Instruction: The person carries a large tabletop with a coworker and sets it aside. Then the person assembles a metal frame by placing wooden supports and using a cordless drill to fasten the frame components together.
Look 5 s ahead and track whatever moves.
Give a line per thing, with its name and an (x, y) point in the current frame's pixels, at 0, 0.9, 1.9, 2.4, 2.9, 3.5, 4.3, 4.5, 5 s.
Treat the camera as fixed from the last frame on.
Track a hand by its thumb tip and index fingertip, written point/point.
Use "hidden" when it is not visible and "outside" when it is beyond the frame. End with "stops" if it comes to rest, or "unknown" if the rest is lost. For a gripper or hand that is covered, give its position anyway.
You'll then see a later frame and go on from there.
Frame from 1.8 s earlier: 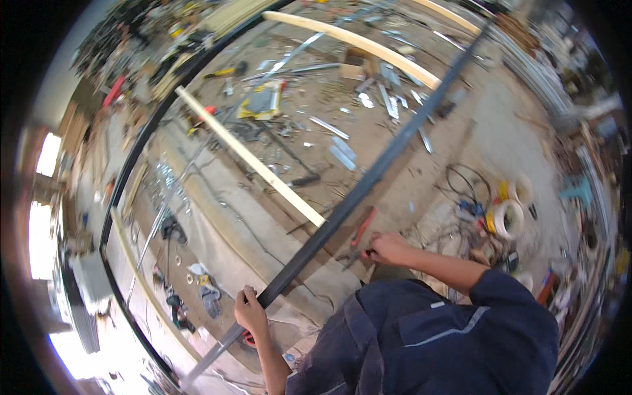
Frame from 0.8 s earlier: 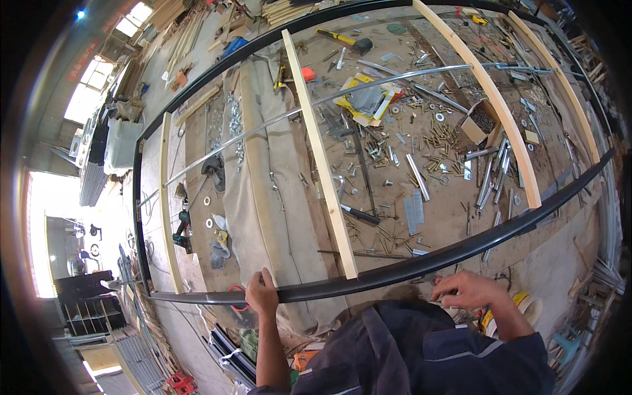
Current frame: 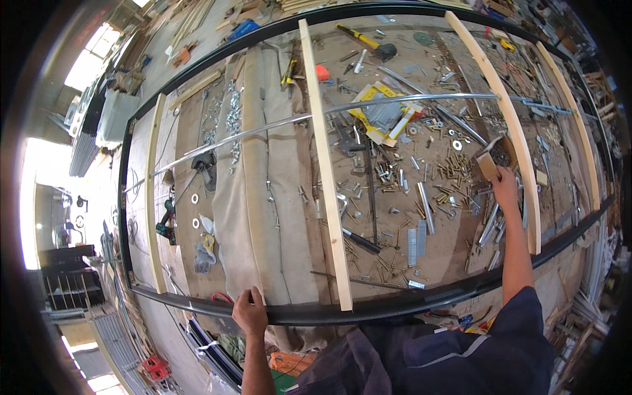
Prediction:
small cardboard box of screws: (495, 159) (447, 199) (502, 177) (501, 177) (501, 175) (493, 170) stops
right hand: (494, 177)/(497, 165) (443, 232)/(441, 225) (492, 199)/(492, 195) (489, 198)/(486, 194) (489, 197)/(489, 192) (401, 135)/(397, 120) (318, 102)/(317, 98) (289, 79)/(287, 75) (315, 81)/(305, 76)

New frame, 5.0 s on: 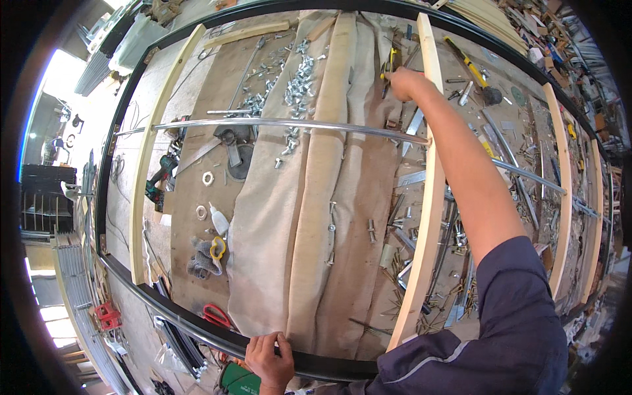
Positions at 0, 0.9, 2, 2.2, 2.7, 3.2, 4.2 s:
left hand: (280, 338)/(279, 338) (282, 334)/(280, 338) (251, 386)/(255, 386) outside (233, 373)/(240, 375) (185, 343)/(191, 346) (113, 240)/(116, 243)
right hand: (400, 90)/(387, 78) (434, 269)/(428, 265) (378, 294)/(384, 285) (322, 302)/(329, 291) (152, 286)/(155, 279) (127, 257)/(130, 250) (95, 185)/(98, 183)

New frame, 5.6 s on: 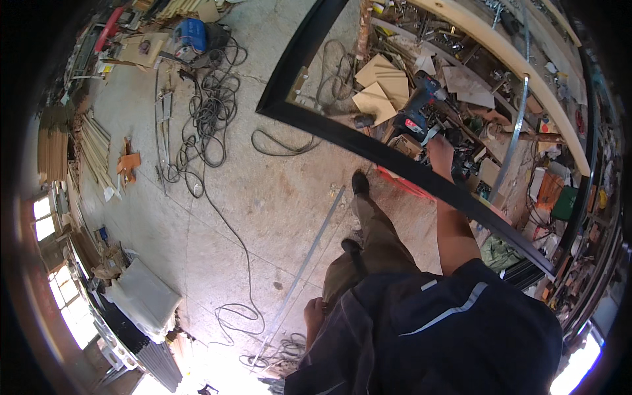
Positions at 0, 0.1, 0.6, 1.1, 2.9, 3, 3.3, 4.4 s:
blue and grey cordless impact wrench: (419, 103) (419, 103) (422, 96) (442, 102) (295, 285) (292, 283) (286, 265) (273, 183)
left hand: (318, 298)/(321, 299) (317, 295)/(319, 298) (300, 277)/(299, 282) (296, 271)/(294, 277) (240, 173)/(241, 168) (239, 171)/(240, 166) (244, 156)/(248, 154) (312, 97)/(322, 98)
right hand: (432, 140)/(433, 142) (431, 124)/(433, 125) (407, 104)/(435, 103) (424, 114)/(439, 108) (281, 279)/(300, 279) (278, 277)/(297, 277) (275, 259)/(287, 260) (259, 171)/(272, 166)

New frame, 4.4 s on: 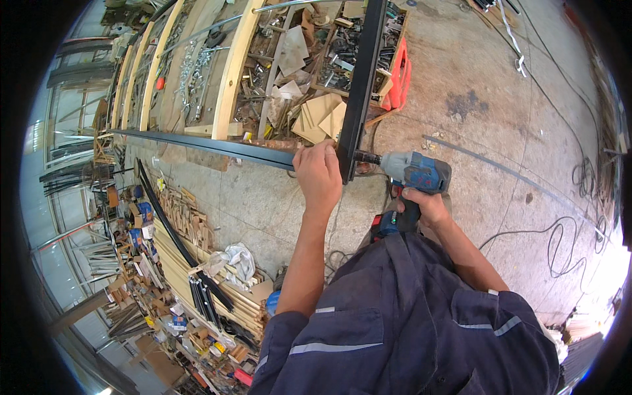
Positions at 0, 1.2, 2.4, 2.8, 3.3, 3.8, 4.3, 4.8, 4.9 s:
blue and grey cordless impact wrench: (413, 178) (409, 185) (416, 173) (415, 175) (414, 169) (418, 171) (422, 170) (427, 155) (426, 153)
left hand: (331, 149)/(331, 143) (327, 150)/(324, 143) (335, 155)/(320, 141) (354, 158)/(334, 137) (355, 157)/(335, 137) (340, 169)/(340, 160) (348, 172)/(365, 167) (324, 183)/(337, 171) (325, 178)/(338, 164)
right hand: (403, 192)/(399, 182) (396, 192)/(391, 189) (407, 183)/(398, 170) (401, 184)/(395, 176) (404, 179)/(396, 174) (409, 182)/(400, 174) (415, 184)/(407, 174) (420, 173)/(413, 166) (419, 173)/(413, 165)

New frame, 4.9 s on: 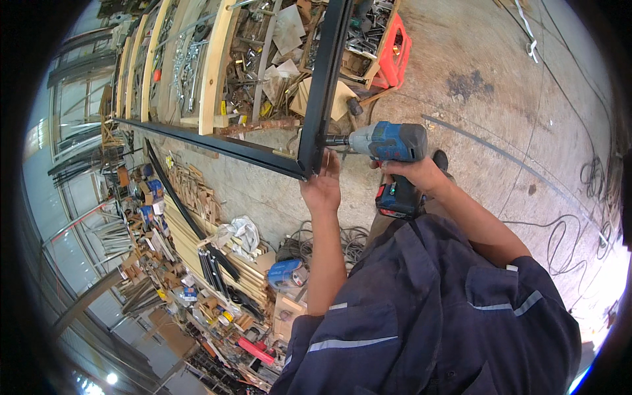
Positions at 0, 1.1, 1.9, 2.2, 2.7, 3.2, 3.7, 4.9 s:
blue and grey cordless impact wrench: (393, 148) (390, 176) (399, 184) (413, 180) (431, 171) (454, 159) (486, 93) (501, 18)
left hand: (301, 168)/(314, 154) (311, 176)/(322, 154) (309, 162)/(317, 149) (310, 168)/(318, 154) (311, 169)/(316, 158) (378, 144)/(386, 140) (414, 69)/(419, 72) (387, 41)/(388, 47)
right hand: (384, 168)/(379, 159) (383, 200)/(381, 174) (402, 206)/(392, 177) (417, 204)/(407, 174) (435, 196)/(428, 172) (458, 182)/(453, 160) (483, 112)/(481, 92) (502, 25)/(499, 19)

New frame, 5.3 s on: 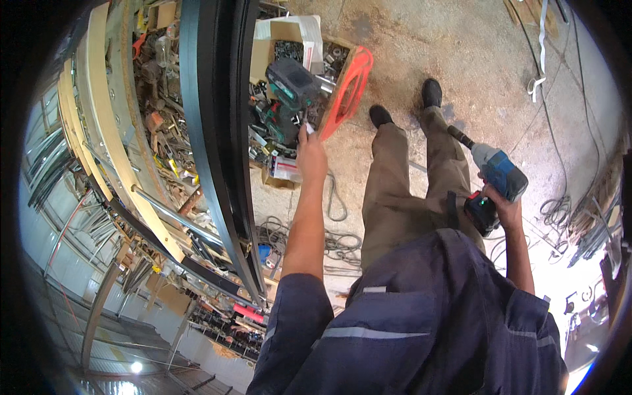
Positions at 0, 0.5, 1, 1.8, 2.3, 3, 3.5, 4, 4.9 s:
blue and grey cordless impact wrench: (499, 177) (495, 165) (503, 165) (505, 132) (449, 34) (410, 29) (424, 24) (478, 50) outside
left hand: (319, 143)/(315, 136) (309, 124)/(304, 123) (309, 123)/(303, 122) (371, 139)/(373, 136) outside outside outside (218, 2)/outside (225, 135)/(185, 118)
right hand: (486, 189)/(487, 176) (480, 178)/(483, 163) (490, 177)/(491, 162) (491, 151)/(486, 130) (428, 72)/(418, 33) (370, 63)/(355, 45) (403, 58)/(372, 34) (477, 87)/(435, 55) (400, 18)/outside

